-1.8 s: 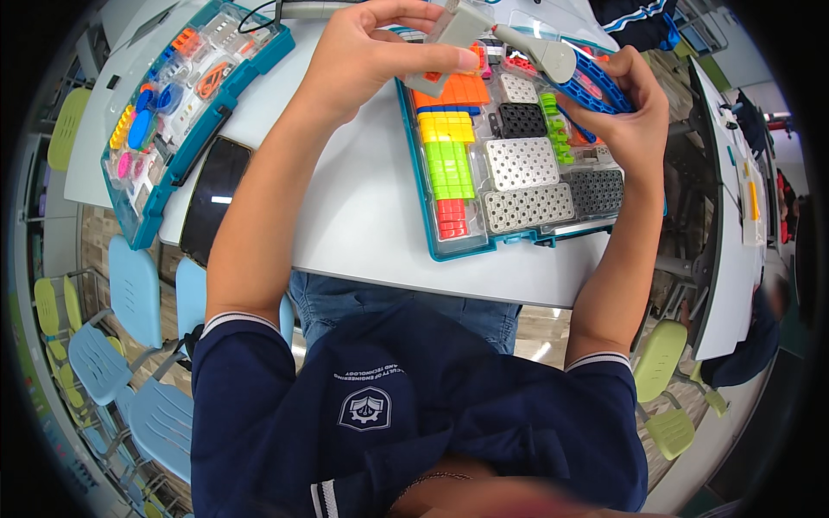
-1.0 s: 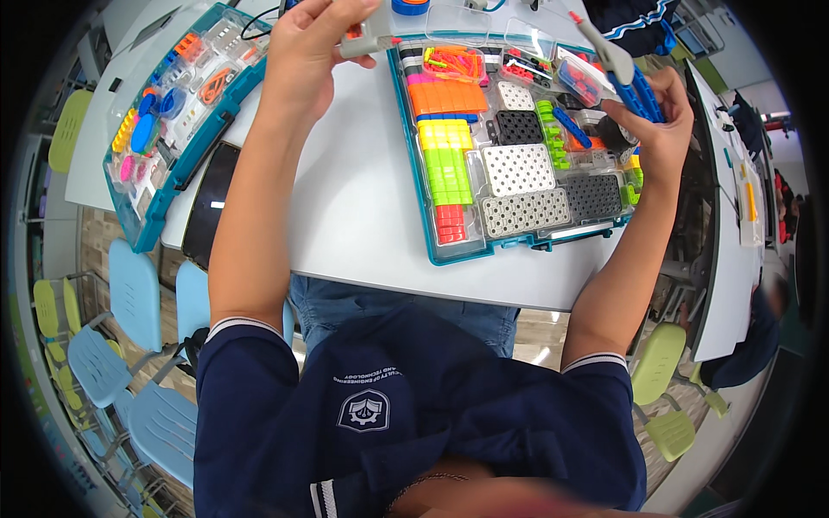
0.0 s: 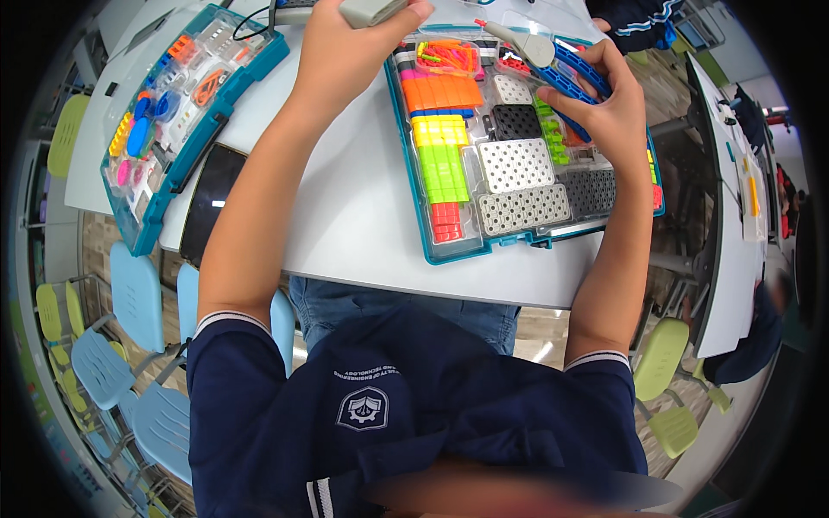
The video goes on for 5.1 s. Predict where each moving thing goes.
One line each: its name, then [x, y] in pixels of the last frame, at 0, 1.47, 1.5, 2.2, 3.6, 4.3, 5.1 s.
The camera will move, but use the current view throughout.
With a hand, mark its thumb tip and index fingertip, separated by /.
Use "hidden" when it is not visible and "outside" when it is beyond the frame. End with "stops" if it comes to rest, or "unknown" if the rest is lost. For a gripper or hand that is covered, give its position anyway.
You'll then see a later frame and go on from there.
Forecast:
blue-handled grey pliers: [548, 54] [554, 48] [553, 48] [534, 45] [540, 64] [545, 70] [538, 64]
grey controller module: [372, 9] [406, 24] [406, 24] [431, 25] [430, 25] [422, 20] [422, 25]
left hand: [420, 16]/[406, 4] [450, 38]/[429, 11] [452, 40]/[433, 14] [465, 45]/[447, 11] [429, 25]/[426, 12] [460, 24]/[445, 15] [458, 35]/[444, 22]
right hand: [542, 91]/[578, 70] [541, 82]/[587, 37] [537, 83]/[584, 37] [516, 85]/[565, 38] [524, 104]/[579, 96] [535, 110]/[584, 99] [525, 100]/[563, 58]

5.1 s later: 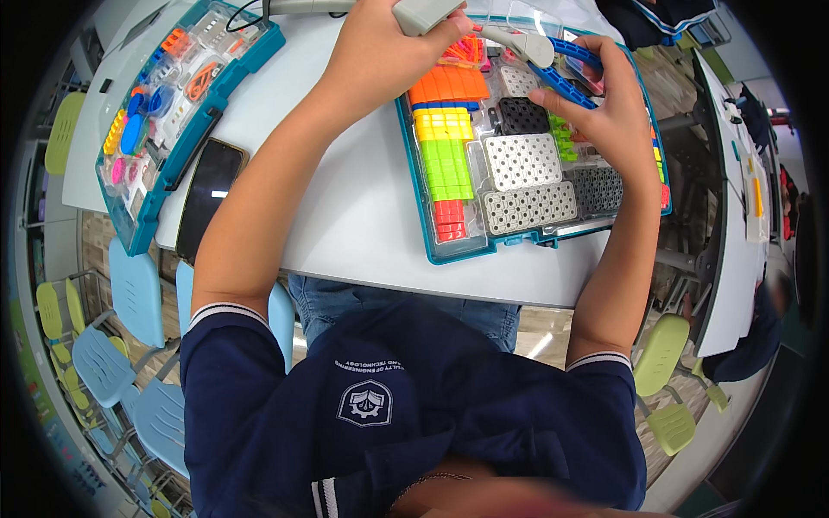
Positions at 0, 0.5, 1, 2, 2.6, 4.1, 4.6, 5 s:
blue-handled grey pliers: [547, 56] [554, 53] [519, 55] [515, 73] [516, 78] [552, 52] [529, 60] [536, 59]
grey controller module: [425, 13] [432, 24] [411, 28] [420, 32] [428, 22] [406, 15] [426, 35] [428, 37]
left hand: [463, 24]/[448, 10] [448, 30]/[425, 7] outside outside [387, 22]/outside outside [434, 31]/[447, 20] [430, 30]/[445, 22]
right hand: [532, 93]/[573, 51] [545, 85]/[585, 45] [519, 84]/[554, 33] [497, 105]/[557, 83] [511, 129]/[564, 117] [536, 93]/[591, 96] [517, 99]/[565, 91] [521, 99]/[570, 93]

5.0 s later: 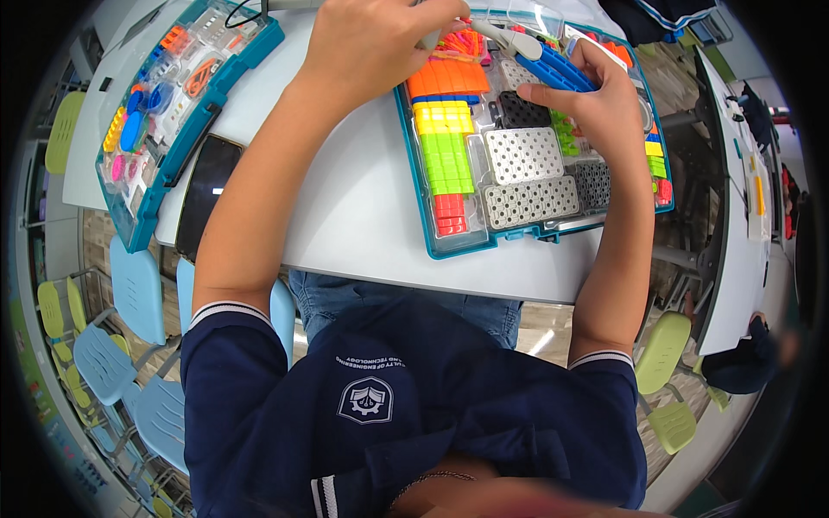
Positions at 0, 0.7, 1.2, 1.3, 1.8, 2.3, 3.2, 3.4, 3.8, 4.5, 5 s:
blue-handled grey pliers: [536, 53] [559, 48] [576, 41] [570, 41] [570, 42] [567, 49] stops
grey controller module: [427, 31] [422, 30] [196, 18] [175, 23] [198, 13] hidden hidden [184, 19] [203, 17] [187, 35] [175, 52]
left hand: [430, 24]/[445, 16] [434, 28]/[431, 15] outside outside/[155, 4] [183, 9]/[179, 10] [204, 1]/[189, 14] [190, 10]/[165, 7] [194, 14]/[167, 20] [196, 9]/[171, 16] [179, 13]/[168, 9] [169, 58]/[156, 58]
right hand: [522, 93]/[572, 87] [539, 75]/[592, 62] [555, 67]/[604, 59] [550, 69]/[601, 60] [552, 73]/[599, 62] [554, 76]/[601, 59] [554, 80]/[600, 65] stops

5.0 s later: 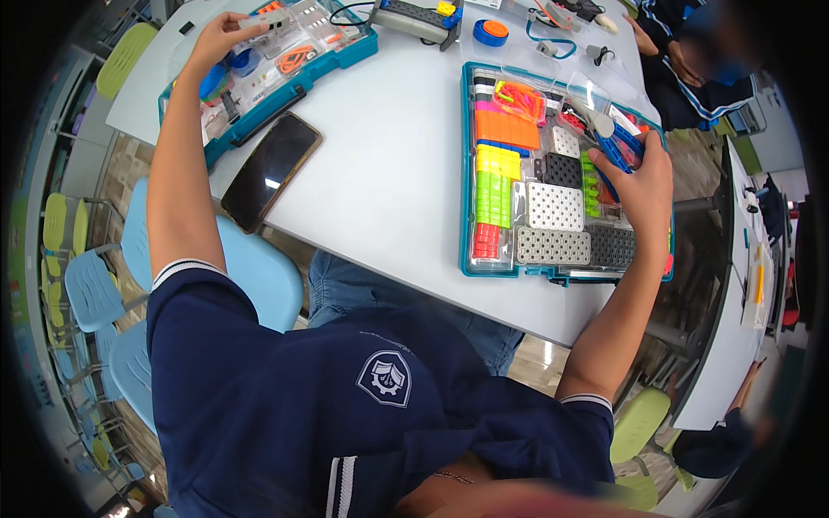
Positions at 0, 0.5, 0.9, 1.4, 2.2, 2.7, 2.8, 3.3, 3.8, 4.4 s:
blue-handled grey pliers: [606, 131] [610, 130] [609, 130] [616, 129] [682, 127] [687, 153] [687, 152] [687, 150] [715, 184] [707, 173]
grey controller module: [266, 25] [261, 19] [238, 53] [221, 37] [154, 125] [174, 127] [179, 126] [179, 121] [187, 133] [193, 143]
left hand: [259, 28]/[246, 23] [255, 31]/[242, 19] [228, 70]/[217, 44] [212, 48]/[198, 25] [160, 140]/[135, 129] [177, 146]/[156, 118] [179, 145]/[159, 115] [174, 141]/[152, 108] [167, 154]/[172, 113] [175, 147]/[190, 112]
right hand: [592, 151]/[633, 147] [595, 151]/[635, 147] [596, 151]/[635, 148] [600, 148]/[639, 142] [659, 127]/[650, 141] [663, 141]/[658, 147] [662, 140]/[657, 147] [664, 142]/[665, 144] [693, 160]/[674, 163] [681, 156]/[664, 164]

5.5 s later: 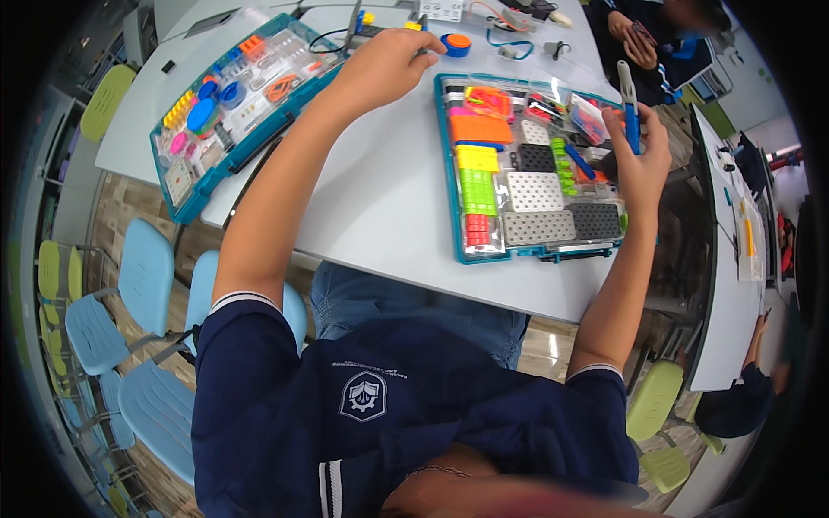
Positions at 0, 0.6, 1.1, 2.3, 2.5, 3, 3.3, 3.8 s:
blue-handled grey pliers: [630, 109] [616, 116] [619, 115] [619, 121] [617, 118] [614, 118] stops
orange and blue wheel stack: [456, 44] [453, 37] [442, 26] [243, 74] [235, 74] [211, 74] [200, 74] [209, 71]
left hand: [431, 57]/[434, 50] [463, 51]/[448, 26] [448, 36]/[428, 28] [239, 87]/[239, 77] [230, 89]/[237, 76] [199, 73]/[193, 73] [197, 73]/[190, 76] [207, 65]/[200, 69]
right hand: [602, 111]/[625, 108] [597, 122]/[624, 112] [601, 125]/[626, 113] [605, 130]/[630, 116] [603, 126]/[628, 113] [600, 130]/[625, 116] stops

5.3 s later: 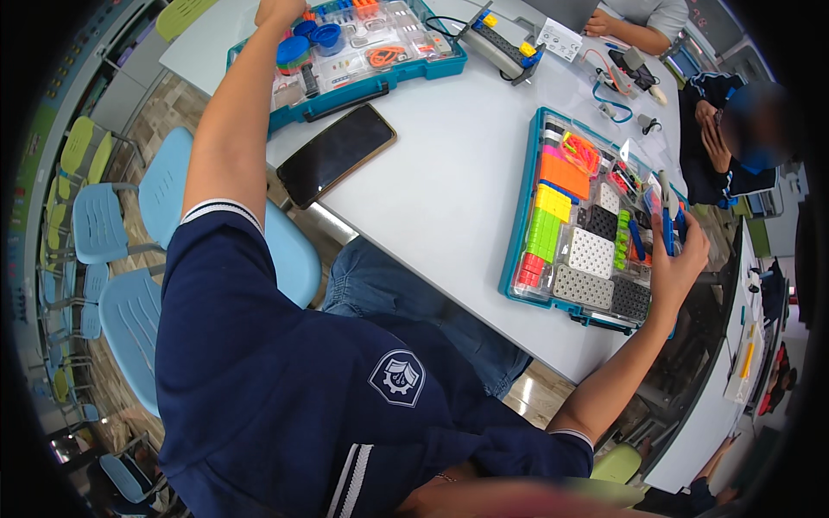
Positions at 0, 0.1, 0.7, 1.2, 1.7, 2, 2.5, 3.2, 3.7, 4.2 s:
blue-handled grey pliers: [671, 212] [670, 212] [671, 210] [667, 205] [675, 208] [680, 210] [688, 216] [681, 215] stops
short teal cable: [613, 106] [613, 106] [613, 106] [613, 106] [609, 102] [613, 91] hidden hidden [362, 10] hidden
left hand: [299, 8]/[286, 11] [302, 11]/[289, 15] outside [590, 66]/[586, 61] [590, 117]/[602, 110] [597, 100]/[600, 93] outside [335, 9]/outside [366, 22]/[353, 7] [371, 0]/outside
right hand: [656, 218]/[683, 214] [657, 218]/[683, 214] [656, 216]/[681, 212] [654, 215]/[680, 206] [659, 215]/[685, 211] [664, 218]/[689, 215] [673, 220]/[696, 220] [667, 220]/[688, 219] stops

